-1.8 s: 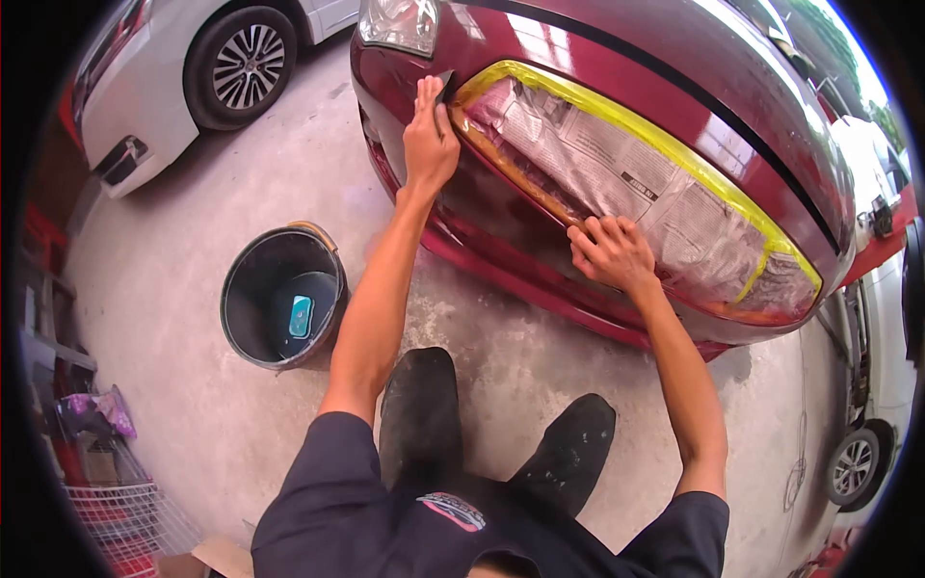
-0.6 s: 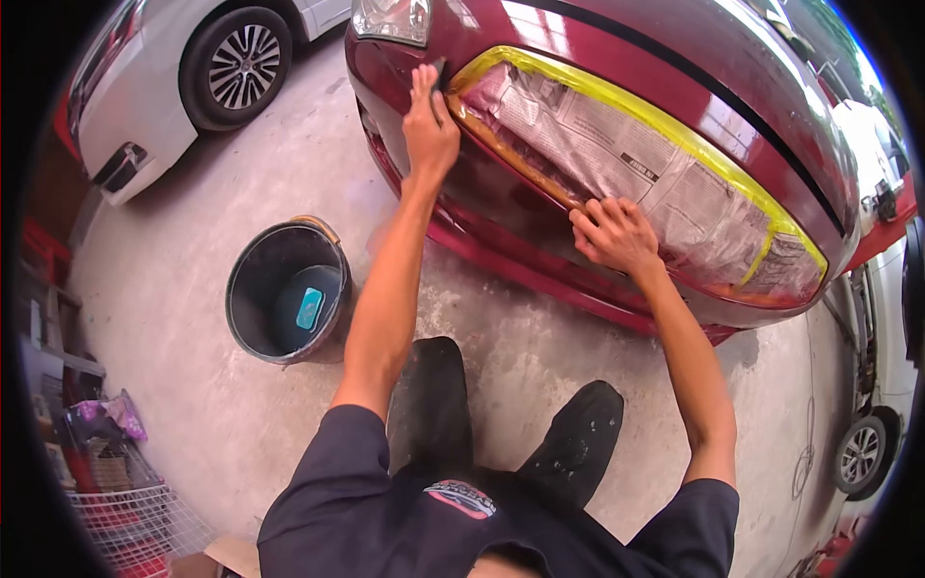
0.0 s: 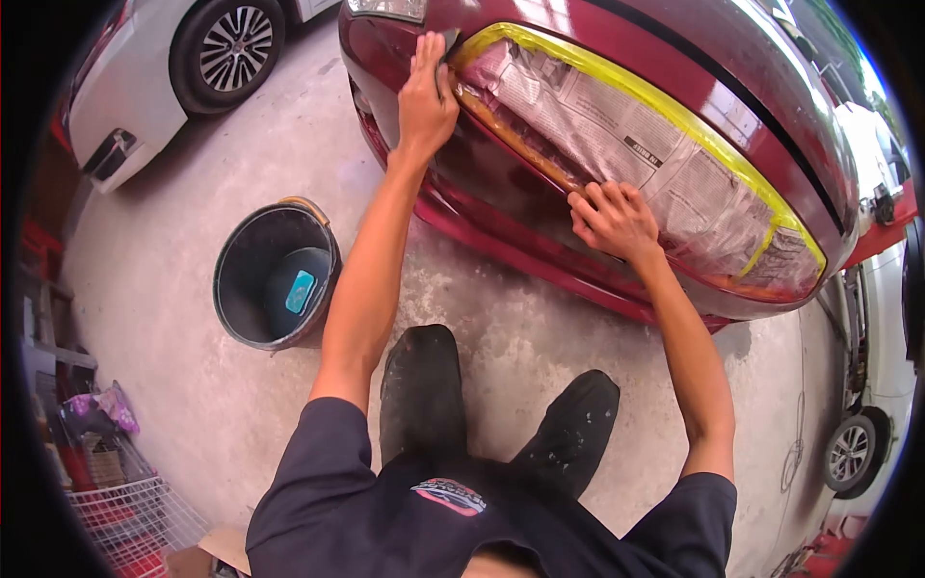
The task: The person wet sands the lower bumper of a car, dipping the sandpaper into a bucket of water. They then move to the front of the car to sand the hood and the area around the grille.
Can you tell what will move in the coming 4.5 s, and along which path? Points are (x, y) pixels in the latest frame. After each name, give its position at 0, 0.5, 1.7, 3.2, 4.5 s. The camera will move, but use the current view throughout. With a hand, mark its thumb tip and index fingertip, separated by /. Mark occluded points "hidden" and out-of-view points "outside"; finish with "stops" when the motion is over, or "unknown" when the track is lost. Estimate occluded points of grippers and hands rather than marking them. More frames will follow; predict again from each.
dark grey sandpaper pad: (448, 42) (444, 27) (461, 25) outside outside
left hand: (444, 60)/(440, 30) (441, 14)/outside (454, 47)/(453, 17) (466, 6)/outside outside

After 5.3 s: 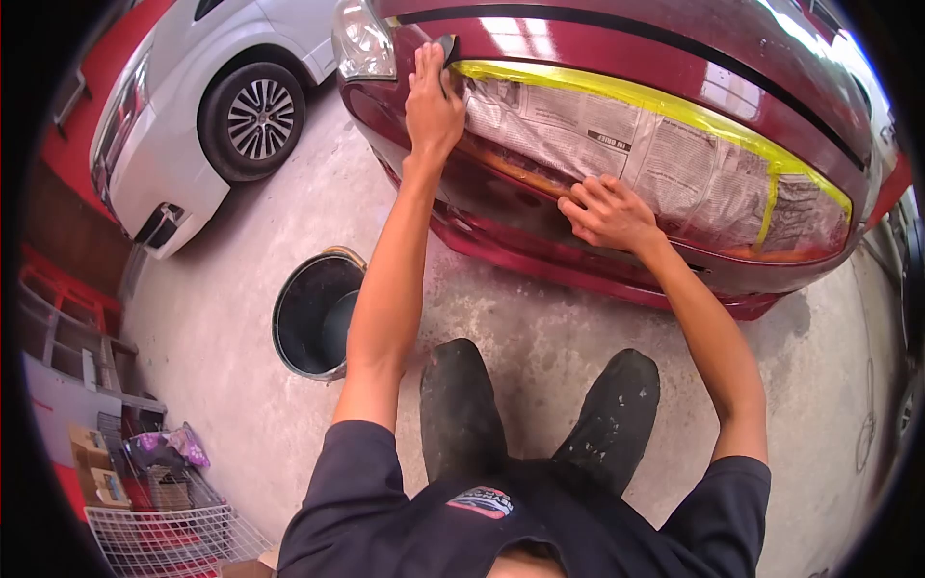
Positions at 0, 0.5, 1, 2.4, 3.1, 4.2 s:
dark grey sandpaper pad: (445, 51) (417, 26) (445, 57) (424, 33) (406, 27) (439, 41)
left hand: (444, 71)/(439, 47) (418, 48)/(414, 27) (442, 77)/(436, 49) (425, 53)/(420, 28) (411, 44)/(405, 27) (435, 65)/(427, 38)

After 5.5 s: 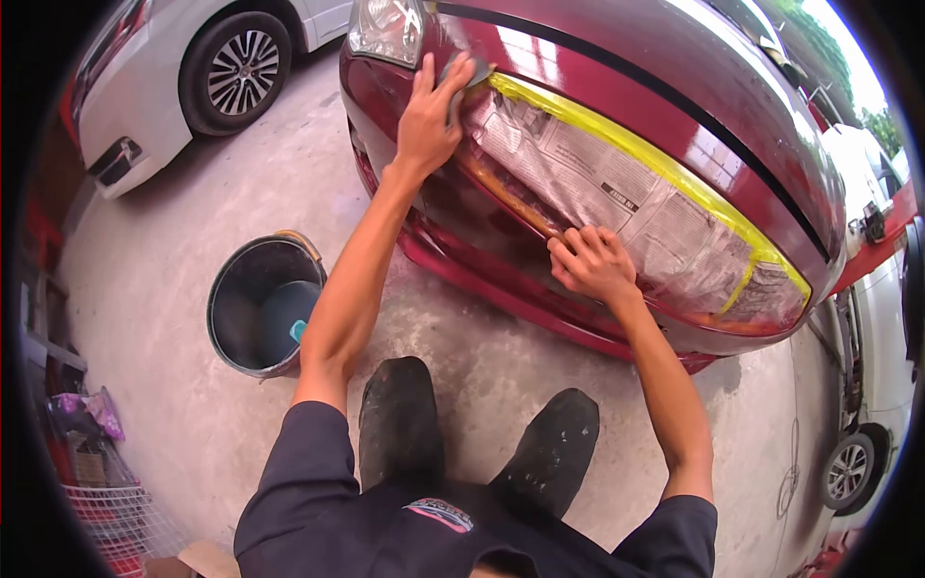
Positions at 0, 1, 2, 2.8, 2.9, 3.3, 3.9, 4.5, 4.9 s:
dark grey sandpaper pad: (476, 74) (456, 30) (467, 55) (456, 69) (451, 37) (431, 82) (398, 81) (403, 91) (424, 85)
left hand: (459, 97)/(474, 62) (450, 55)/(452, 26) (459, 71)/(462, 46) (451, 88)/(448, 59) (450, 56)/(445, 30) (434, 105)/(425, 81) (400, 92)/(395, 82) (406, 105)/(398, 87) (426, 106)/(417, 83)

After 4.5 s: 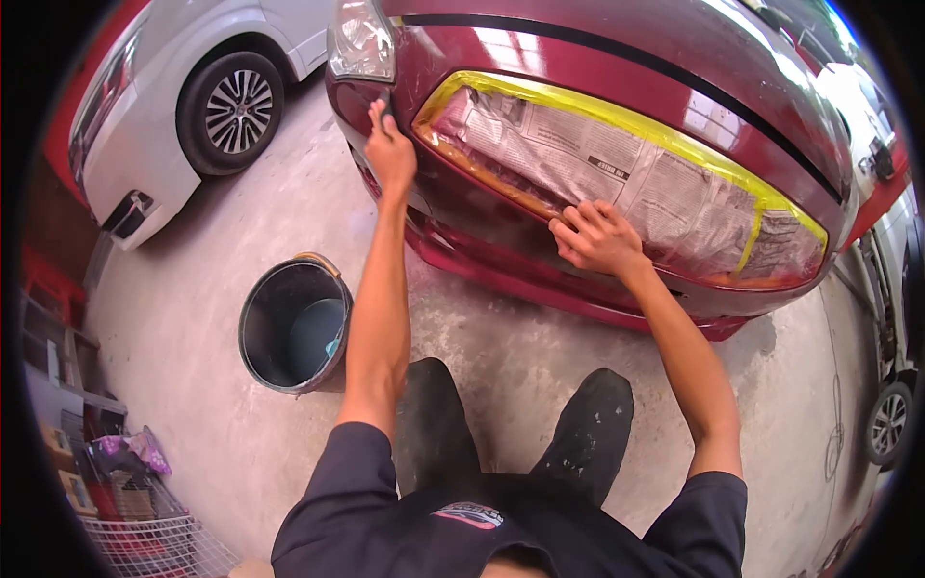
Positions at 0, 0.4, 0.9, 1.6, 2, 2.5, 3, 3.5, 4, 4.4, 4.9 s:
dark grey sandpaper pad: (386, 105) (403, 96) (418, 57) (418, 30) (414, 31) (454, 62) (420, 53) (367, 128) (284, 278) (327, 317) (306, 302)
left hand: (391, 118)/(382, 102) (409, 115)/(397, 95) (418, 76)/(411, 53) (417, 45)/(414, 25) (417, 37)/(411, 22) (452, 77)/(445, 51) (420, 65)/(409, 47) (364, 135)/(367, 134) (274, 273)/(296, 284) (252, 255)/(259, 256) (273, 256)/(276, 263)
right hand: (562, 236)/(564, 226) (561, 241)/(560, 225) (564, 242)/(562, 225) (562, 245)/(563, 226) (565, 240)/(565, 223) (564, 242)/(567, 228) (565, 242)/(563, 225) (532, 245)/(534, 228) (275, 286)/(280, 278) (317, 325)/(335, 322) (310, 307)/(317, 304)

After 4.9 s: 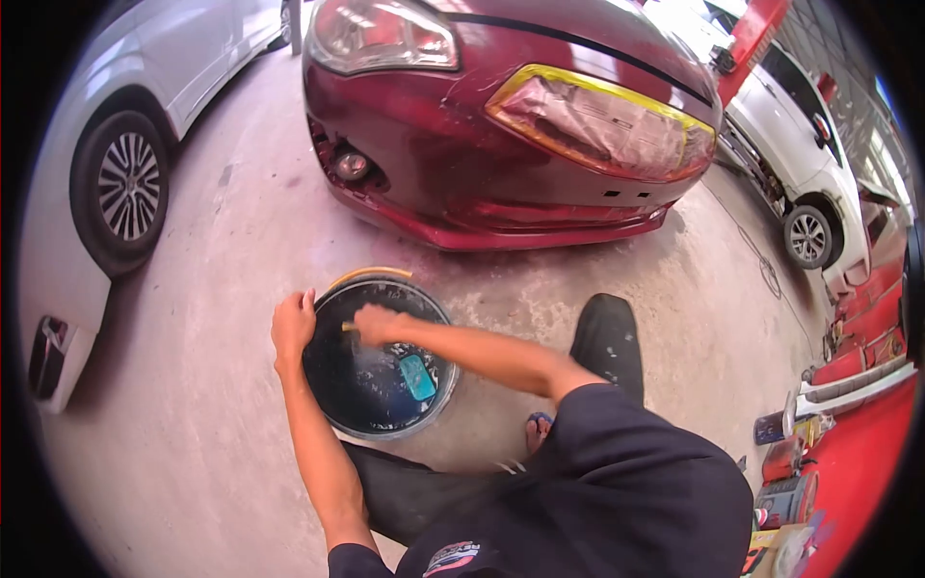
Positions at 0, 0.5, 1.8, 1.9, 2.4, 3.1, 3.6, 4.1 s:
dark grey sandpaper pad: (356, 335) (497, 61) (651, 90) (665, 92) hidden hidden (565, 59) (637, 69)
black plastic bucket: (379, 354) (372, 357) (357, 368) (351, 370) (391, 349) stops
left hand: (309, 291)/(306, 303) (306, 288)/(301, 311) (300, 294)/(287, 318) (298, 297)/(286, 320) (381, 241)/(375, 245) (382, 283)/(376, 284) (380, 285)/(373, 290) (378, 296)/(370, 298)
right hand: (367, 337)/(368, 331) (503, 75)/(495, 44) (644, 87)/(656, 79) (651, 83)/(662, 82) (595, 73)/(610, 59) (554, 75)/(561, 47) (556, 76)/(566, 52) (621, 71)/(635, 63)

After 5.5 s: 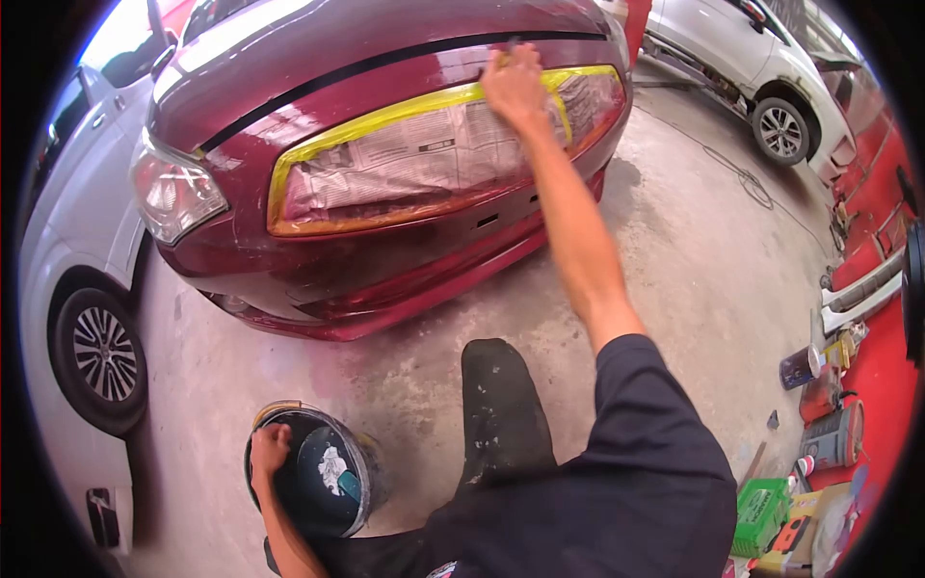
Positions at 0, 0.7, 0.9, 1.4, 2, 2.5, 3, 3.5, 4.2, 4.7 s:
dark grey sandpaper pad: (510, 49) (530, 46) (529, 44) (581, 52) (561, 45) (523, 53) (493, 49) (462, 55) (416, 66) (471, 49)
left hand: (285, 426)/(285, 432) (308, 399)/(288, 411) (311, 401)/(289, 413) (314, 401)/(296, 414) (315, 403)/(294, 416) (316, 400)/(297, 415) stops
right hand: (485, 57)/(517, 47) (502, 50)/(526, 44) (513, 54)/(539, 42) (568, 44)/(586, 44) (553, 55)/(567, 47) (511, 59)/(531, 42) (486, 61)/(508, 44) (450, 68)/(478, 46) (413, 70)/(446, 47) (439, 54)/(473, 46)

